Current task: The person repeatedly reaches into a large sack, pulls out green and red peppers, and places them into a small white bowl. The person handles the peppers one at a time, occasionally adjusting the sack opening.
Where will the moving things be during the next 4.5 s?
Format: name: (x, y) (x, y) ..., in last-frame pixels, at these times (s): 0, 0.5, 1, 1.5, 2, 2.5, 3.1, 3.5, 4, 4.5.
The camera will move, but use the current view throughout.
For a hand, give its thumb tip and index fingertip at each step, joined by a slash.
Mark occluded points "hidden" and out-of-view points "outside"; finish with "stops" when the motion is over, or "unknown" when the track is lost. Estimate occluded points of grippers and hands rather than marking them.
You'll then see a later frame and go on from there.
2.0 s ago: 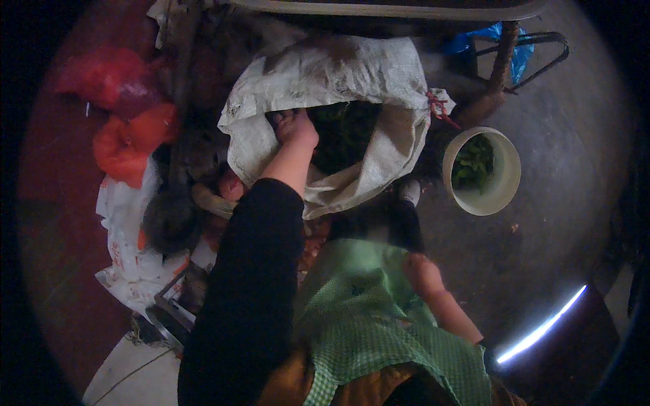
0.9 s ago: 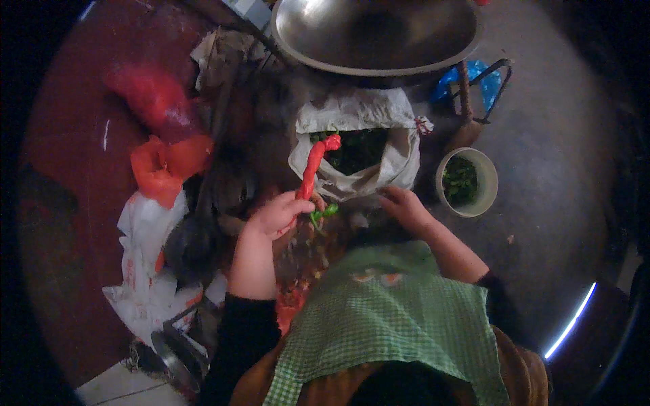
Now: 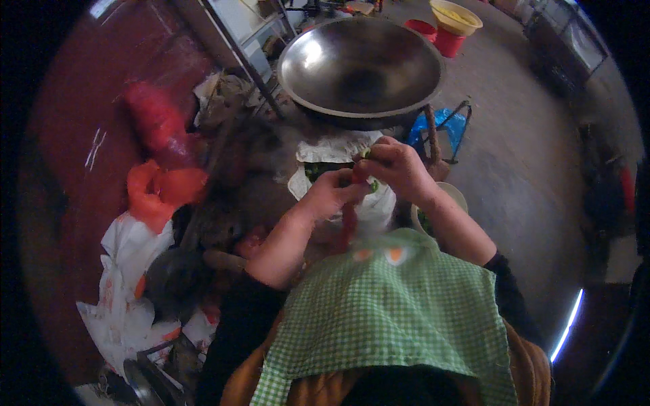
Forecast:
long red pepper with small green peppers: (355, 193) (362, 192) (353, 201) (352, 191) (352, 195) (373, 201) (431, 222) stops
left hand: (365, 191)/(363, 186) (377, 194)/(377, 180) (372, 173)/(386, 174) (374, 164)/(380, 167) (386, 168)/(391, 172) (420, 171)/(424, 170) (372, 175)/(367, 172) (333, 203)/(330, 195) (334, 204)/(331, 202) (328, 208)/(326, 196)
right hand: (364, 165)/(363, 166) (410, 173)/(404, 172) (400, 177)/(396, 165) (387, 189)/(390, 189) (406, 195)/(406, 199) (408, 238)/(408, 234) (407, 279)/(404, 275) (401, 302)/(400, 299) (395, 300)/(394, 296) (393, 287)/(394, 284)

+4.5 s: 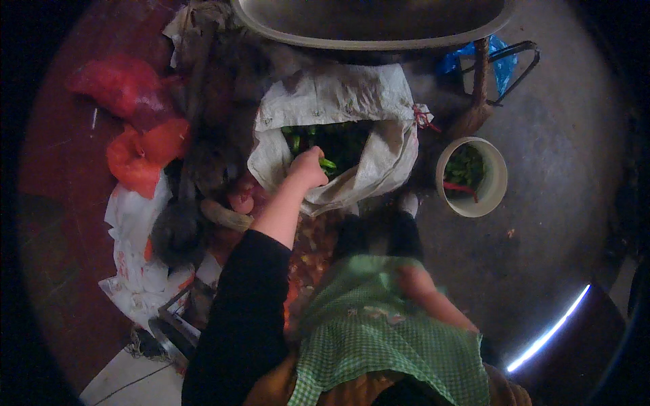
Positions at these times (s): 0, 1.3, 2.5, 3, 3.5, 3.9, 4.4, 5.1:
bunch of curly green peppers: (325, 163) (255, 204) (166, 224) (259, 322) (204, 334) (223, 325) (253, 297) (238, 247)
left hand: (320, 176)/(319, 156) (196, 225)/(206, 160) (156, 242)/(130, 176) (267, 336)/(219, 307) (218, 359)/(165, 276) (225, 361)/(173, 298) (253, 342)/(235, 295) (233, 293)/(201, 249)
right hand: (397, 278)/(399, 272) (289, 199)/(279, 158) (333, 238)/(333, 211) (274, 323)/(278, 297) (316, 319)/(314, 275) (296, 333)/(299, 310) (307, 293)/(324, 279) (308, 284)/(311, 284)

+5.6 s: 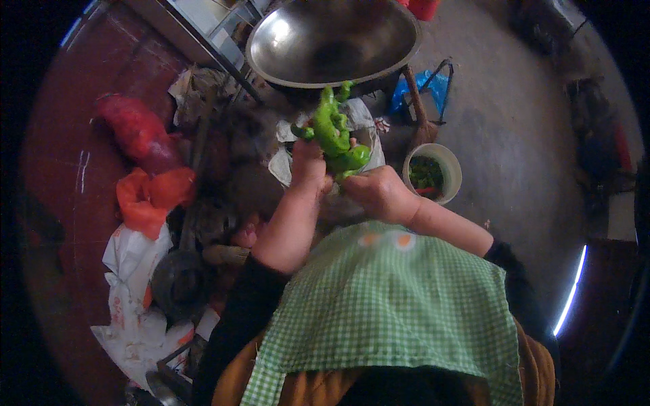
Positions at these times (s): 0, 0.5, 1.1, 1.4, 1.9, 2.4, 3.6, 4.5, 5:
bunch of curly green peppers: (332, 132) (391, 139) hidden hidden hidden hidden hidden hidden hidden
left hand: (334, 130)/(331, 118) (388, 132)/(388, 124) (348, 145)/(346, 142) (321, 184)/(316, 176) (320, 165)/(315, 152) (320, 169)/(316, 156) (328, 137)/(323, 131) (322, 159)/(319, 156) (323, 161)/(312, 153)
right hand: (352, 196)/(352, 191) (390, 220)/(386, 204) (408, 240)/(404, 231) (401, 258)/(397, 252) (395, 272)/(391, 265) (395, 278)/(395, 272) (350, 188)/(357, 191) (396, 239)/(393, 238) (396, 247)/(396, 246)

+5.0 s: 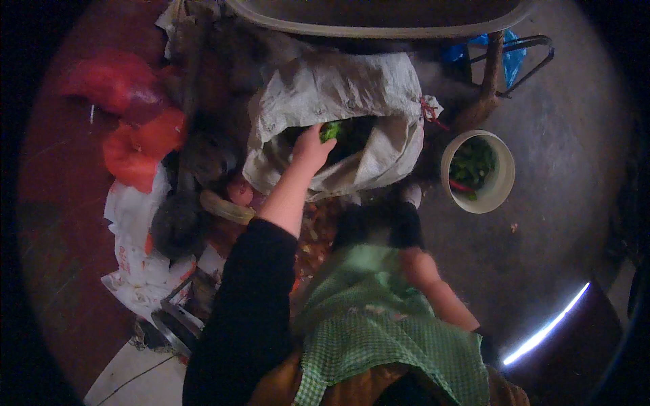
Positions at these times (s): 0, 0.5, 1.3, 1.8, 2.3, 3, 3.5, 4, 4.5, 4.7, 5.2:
bunch of green and orange-red peppers: (330, 131) (287, 162) (254, 265) (143, 328) (133, 269) (156, 254) (261, 282) (358, 303) (394, 213) (448, 209) (487, 180)
left hand: (336, 139)/(322, 122) (272, 185)/(273, 160) (166, 299)/(198, 270) (99, 333)/(105, 343) (81, 305)/(60, 281) (118, 302)/(118, 238) (250, 322)/(263, 258) (342, 369)/(357, 306) (395, 254)/(404, 202) (461, 226)/(464, 199) (423, 150)/(417, 149)
right hand: (404, 264)/(405, 261) (391, 234)/(391, 225) (320, 287)/(319, 262) (382, 387)/(364, 322) (326, 349)/(333, 322) (392, 231)/(400, 227) (337, 390)/(382, 397) (370, 374)/(380, 342) (448, 236)/(452, 224) (425, 251)/(423, 235) (422, 268)/(422, 261)

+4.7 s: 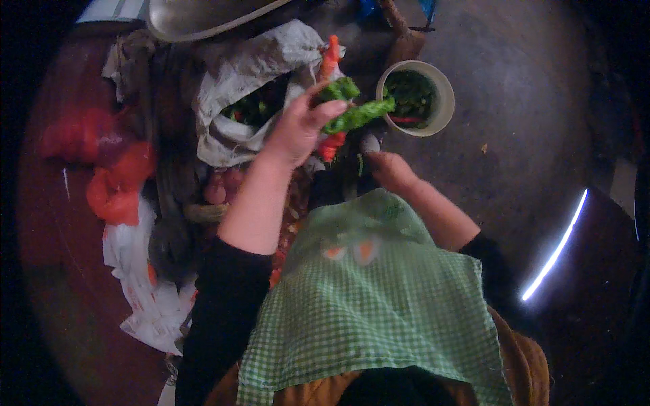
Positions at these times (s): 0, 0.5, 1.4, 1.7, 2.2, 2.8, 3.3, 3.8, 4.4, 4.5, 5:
bunch of green and orange-red peppers: (343, 105) (401, 86) hidden hidden hidden hidden hidden hidden hidden hidden hidden
curved red pepper with light green peppers: hidden hidden (267, 130) (255, 157) (281, 145) (281, 126) (311, 120) (409, 91) stops
left hand: (342, 102)/(348, 89) (331, 83)/(329, 85) (246, 123)/(243, 118) (211, 158)/(217, 149) (250, 189)/(246, 176) (212, 190)/(220, 171) (289, 152)/(292, 141) (326, 99)/(320, 91) (261, 108)/(261, 107) (263, 108)/(262, 109) (227, 127)/(228, 122)
right hand: (373, 172)/(366, 158) (381, 193)/(380, 188) (364, 200)/(363, 196) (310, 166)/(312, 158) (241, 186)/(238, 175) (250, 197)/(251, 194) (343, 177)/(342, 165) (372, 197)/(369, 184) (364, 217)/(360, 208) (359, 215)/(356, 207) (335, 182)/(331, 172)

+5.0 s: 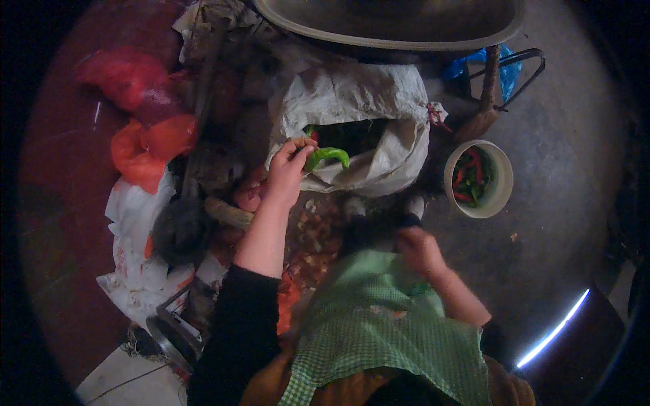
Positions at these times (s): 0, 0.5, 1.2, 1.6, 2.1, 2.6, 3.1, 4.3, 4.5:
white woven sack: (350, 129) (350, 129) (350, 129) (350, 129) (350, 129) (350, 129) (353, 127) (359, 107) (358, 105)
curved green pepper: (328, 155) (370, 215) (386, 229) (400, 236) (428, 229) (494, 186) hidden hidden hidden
left hand: (313, 149)/(315, 143) (376, 219)/(380, 169) (390, 239)/(390, 211) (408, 245)/(405, 228) (428, 239)/(430, 226) (487, 202)/(483, 166) (318, 102)/(327, 112) (353, 169)/(356, 163) (334, 232)/(335, 227)
right hand: (400, 245)/(398, 234) (374, 221)/(374, 199) (402, 245)/(399, 234) (414, 243)/(413, 233) (444, 228)/(443, 229) (437, 246)/(435, 237) (366, 156)/(361, 144) (438, 44)/(425, 22) (470, 82)/(456, 61)

